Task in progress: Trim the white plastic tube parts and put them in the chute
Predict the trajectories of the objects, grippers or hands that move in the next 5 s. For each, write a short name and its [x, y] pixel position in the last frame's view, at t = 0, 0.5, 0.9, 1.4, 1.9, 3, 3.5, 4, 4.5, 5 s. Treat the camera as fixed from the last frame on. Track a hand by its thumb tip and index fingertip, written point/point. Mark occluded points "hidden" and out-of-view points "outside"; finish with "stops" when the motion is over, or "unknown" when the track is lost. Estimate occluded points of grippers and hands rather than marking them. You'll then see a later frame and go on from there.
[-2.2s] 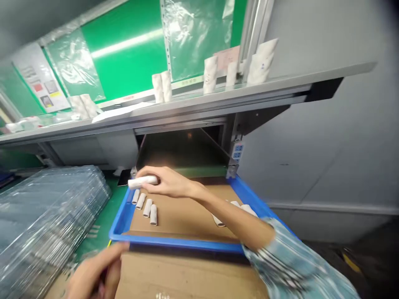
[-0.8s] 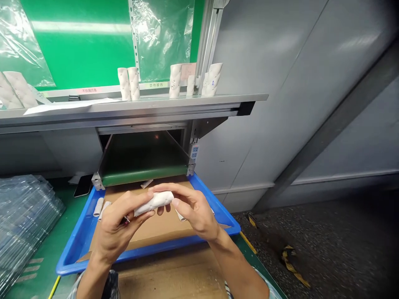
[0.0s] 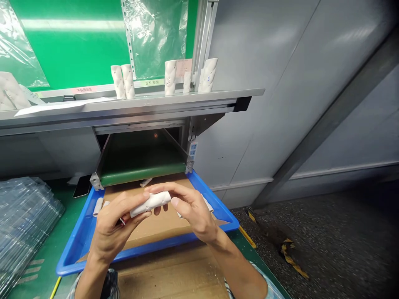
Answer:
pink-handled craft knife: [122, 221] [124, 217] [126, 215] [125, 212] [122, 211] [107, 225] [108, 225] [109, 224] [121, 220] [119, 219]
left hand: [147, 211]/[149, 195] [150, 209]/[150, 194] [147, 206]/[146, 194] [142, 202]/[142, 188] [140, 201]/[141, 188] [146, 212]/[140, 199] [146, 213]/[141, 198] [147, 213]/[144, 197] [142, 208]/[143, 194] [142, 206]/[142, 195]
right hand: [168, 198]/[149, 193] [161, 206]/[147, 189] [154, 205]/[150, 193] [156, 203]/[149, 193] [154, 204]/[150, 192] [151, 216]/[146, 200] [151, 214]/[146, 201] [152, 217]/[148, 201] [155, 209]/[151, 185] [151, 210]/[147, 190]

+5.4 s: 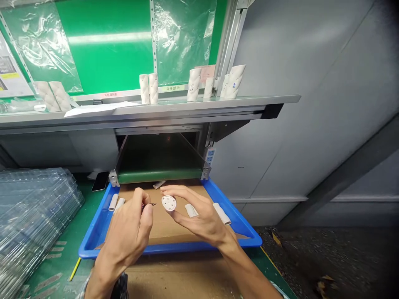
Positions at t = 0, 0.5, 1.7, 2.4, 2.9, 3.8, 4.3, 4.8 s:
white plastic tube: [169, 203] [167, 206] [165, 203] [162, 208] [162, 208] [172, 202] stops
pink-handled craft knife: [143, 206] [135, 216] [146, 214] [131, 216] [131, 218] [142, 215] stops
left hand: [148, 201]/[148, 212] [169, 213]/[153, 214] [164, 208]/[163, 195] [171, 212]/[150, 215] [168, 210]/[148, 220] [160, 209]/[170, 189] [157, 207]/[169, 191] [159, 210]/[171, 190]
right hand: [169, 207]/[163, 193] [166, 213]/[160, 197] [167, 210]/[159, 190] [164, 215]/[153, 195] [167, 213]/[155, 195] [171, 203]/[168, 192] stops

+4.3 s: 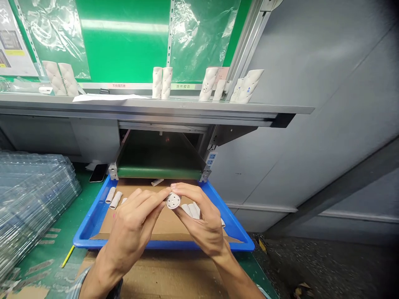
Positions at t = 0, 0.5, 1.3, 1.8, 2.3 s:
pink-handled craft knife: [143, 211] [143, 211] [141, 211] [138, 224] [138, 223]
left hand: [160, 203]/[175, 188] [162, 206]/[177, 188] [161, 205]/[170, 191] [158, 210]/[165, 193] [159, 209]/[165, 194]

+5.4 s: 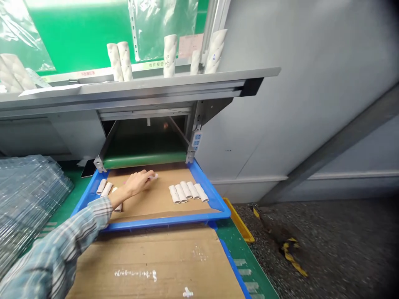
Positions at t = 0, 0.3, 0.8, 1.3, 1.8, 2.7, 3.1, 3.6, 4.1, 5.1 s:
white plastic tube: [153, 177] [164, 192] [143, 184] [142, 185] [142, 185] [143, 189] [142, 188] [142, 186] [148, 181] [144, 190]
pink-handled craft knife: hidden [133, 198] [113, 194] [115, 190] [116, 195] [115, 204] [115, 201] [114, 199] [111, 190] [108, 204]
left hand: [153, 181]/[153, 176] [153, 194]/[158, 186] [133, 188]/[137, 175] [128, 178]/[139, 178] [138, 188]/[140, 178] [139, 197]/[141, 182] [139, 194]/[140, 179] [139, 192]/[141, 180] [117, 187]/[124, 188] [138, 195]/[137, 181]

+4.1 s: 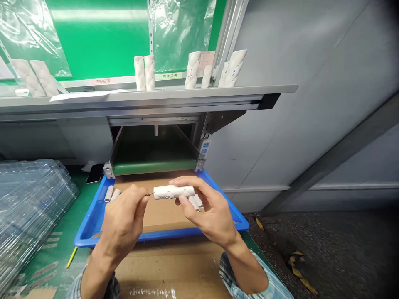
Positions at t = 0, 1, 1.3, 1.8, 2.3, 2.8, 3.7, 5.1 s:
white plastic tube: [174, 192] [171, 201] [172, 201] [173, 201] [166, 193] [164, 197] [164, 204] [162, 201]
pink-handled craft knife: [137, 200] [131, 215] [130, 216] [132, 214] [139, 209] [136, 208] [131, 212] [129, 215]
left hand: [144, 198]/[149, 198] [166, 207]/[158, 190] [166, 207]/[157, 189] [167, 207]/[160, 188] [160, 199]/[161, 186] [154, 195]/[153, 191] [165, 209]/[149, 211] [161, 207]/[148, 216]
right hand: [179, 196]/[173, 185] [176, 204]/[166, 197] [177, 205]/[168, 198] [178, 205]/[170, 196] [172, 201]/[171, 173] [167, 204]/[162, 190] [164, 209]/[157, 193] [167, 204]/[159, 190]

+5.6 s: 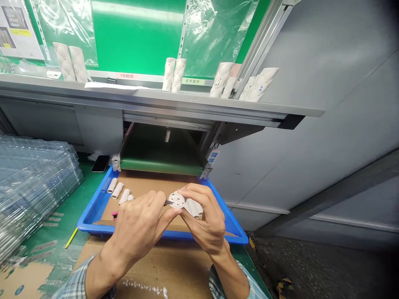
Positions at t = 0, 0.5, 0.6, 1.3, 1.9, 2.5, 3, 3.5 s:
white plastic tube: [176, 200] [179, 202] [178, 202] [180, 205] [190, 206] [182, 205] stops
pink-handled craft knife: [143, 208] [145, 210] [145, 212] [154, 209] [161, 207] [145, 210] stops
left hand: [177, 206]/[160, 212] [180, 208]/[162, 216] [180, 208]/[165, 218] [174, 210]/[176, 188] [168, 210]/[179, 191] [170, 208]/[181, 193] [168, 206]/[180, 193] [168, 205]/[178, 190]
right hand: [178, 200]/[178, 192] [179, 201]/[183, 196] [179, 201]/[182, 196] [177, 209]/[180, 193] [181, 208]/[191, 196] [180, 204]/[185, 196] [178, 203]/[183, 195] [179, 201]/[186, 194]

